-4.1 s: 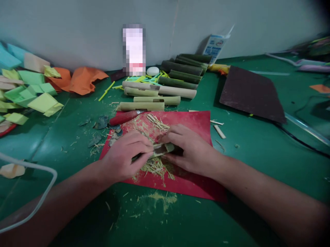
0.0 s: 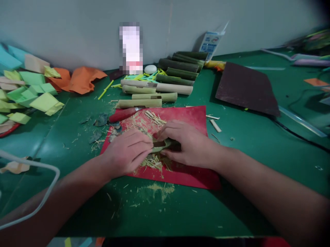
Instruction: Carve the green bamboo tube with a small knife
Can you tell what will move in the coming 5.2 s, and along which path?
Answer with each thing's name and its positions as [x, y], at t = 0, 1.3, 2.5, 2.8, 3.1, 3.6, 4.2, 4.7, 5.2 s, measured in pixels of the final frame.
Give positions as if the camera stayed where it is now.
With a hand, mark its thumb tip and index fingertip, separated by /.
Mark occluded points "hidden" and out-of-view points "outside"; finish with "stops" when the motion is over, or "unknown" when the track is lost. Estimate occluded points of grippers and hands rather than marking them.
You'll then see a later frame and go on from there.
green bamboo tube with cut slot: [164, 144] [161, 141] [160, 142] [161, 142] [161, 142] [159, 139] [156, 138] [159, 138] [156, 138]
left hand: [146, 153]/[150, 151] [142, 150]/[145, 151] [144, 151]/[146, 153] [142, 151]/[146, 153] [143, 150]/[145, 153] [140, 148]/[142, 150] [139, 146]/[143, 147] [142, 146]/[145, 150] [141, 147]/[144, 150]
right hand: [163, 151]/[159, 145] [159, 147]/[158, 140] [158, 148]/[159, 142] [158, 149]/[159, 142] [158, 149]/[160, 143] [157, 147]/[157, 141] [156, 143]/[152, 135] [156, 143]/[155, 138] [156, 143]/[155, 138]

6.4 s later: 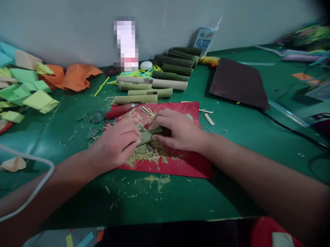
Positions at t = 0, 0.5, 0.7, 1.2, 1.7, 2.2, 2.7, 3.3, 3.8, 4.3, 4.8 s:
left hand: [141, 141]/[143, 143] [142, 139]/[144, 142] [142, 140]/[145, 143] [138, 142]/[141, 144] [143, 139]/[145, 141] [147, 136]/[148, 139] [141, 140]/[144, 142] [144, 137]/[146, 140] [133, 148]/[139, 145] [139, 147]/[142, 149] [141, 146]/[144, 148]
right hand: [154, 137]/[152, 132] [154, 137]/[153, 132] [154, 136]/[153, 131] [154, 136]/[152, 131] [154, 136]/[152, 130] [155, 137]/[154, 129] [155, 136]/[158, 130] [155, 136]/[157, 130] [159, 141]/[154, 135] stops

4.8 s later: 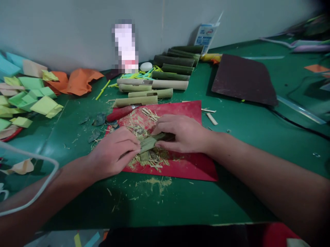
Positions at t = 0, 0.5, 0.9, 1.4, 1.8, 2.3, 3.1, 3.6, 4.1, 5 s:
green bamboo tube with cut slot: [158, 138] [159, 138] [159, 139] [158, 140] [158, 139] [158, 138] [157, 138] [157, 138] [151, 136] [151, 136]
small gray sandpaper scrap: hidden hidden hidden hidden hidden hidden hidden hidden [138, 124] [151, 121]
left hand: [141, 148]/[144, 150] [143, 146]/[145, 148] [144, 147]/[146, 151] [141, 151]/[145, 153] [139, 155]/[145, 155] [139, 154]/[145, 155] [142, 151]/[144, 152] [144, 149]/[145, 150] [139, 118]/[139, 120] [147, 121]/[147, 128]
right hand: [159, 144]/[155, 138] [158, 145]/[154, 137] [159, 146]/[156, 138] [159, 147]/[156, 139] [159, 145]/[156, 138] [158, 144]/[155, 138] [158, 143]/[155, 138] [158, 143]/[155, 137] [154, 134]/[153, 126] [155, 125]/[155, 123]

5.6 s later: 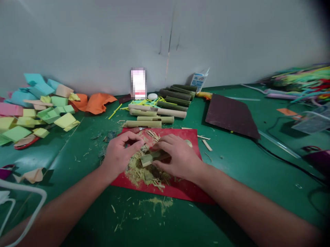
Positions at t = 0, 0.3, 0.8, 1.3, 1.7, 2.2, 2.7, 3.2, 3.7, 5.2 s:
green bamboo tube with cut slot: [159, 154] [160, 159] [162, 163] [162, 163] [162, 164] [164, 163] stops
left hand: [143, 141]/[142, 143] [143, 165]/[146, 164] [147, 176]/[152, 174] [144, 176]/[153, 176] [146, 175]/[152, 177] [149, 173]/[153, 175] [151, 174]/[155, 176] [154, 174]/[156, 178] [150, 174]/[153, 177] [150, 178]/[154, 179]
right hand: [156, 162]/[154, 151] [157, 169]/[154, 159] [163, 172]/[157, 165] [162, 173]/[158, 165] [161, 173]/[159, 164] [160, 174]/[160, 165] [161, 174]/[160, 165] [161, 175]/[159, 165] [161, 177]/[158, 165] [164, 172]/[161, 166]

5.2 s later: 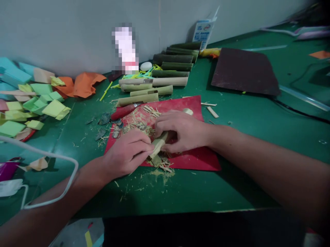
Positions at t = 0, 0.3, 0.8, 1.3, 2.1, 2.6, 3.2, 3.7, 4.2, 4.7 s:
small gray sandpaper scrap: hidden hidden hidden hidden hidden [150, 140] [145, 145] [149, 154] [147, 157] [145, 147]
left hand: [147, 153]/[152, 154] [148, 152]/[152, 154] [148, 156]/[153, 156] [148, 152]/[152, 153] [149, 154]/[153, 157] [150, 140]/[150, 144] [145, 139]/[147, 139] [151, 157]/[150, 152] [144, 156]/[149, 151] [142, 145]/[144, 142]

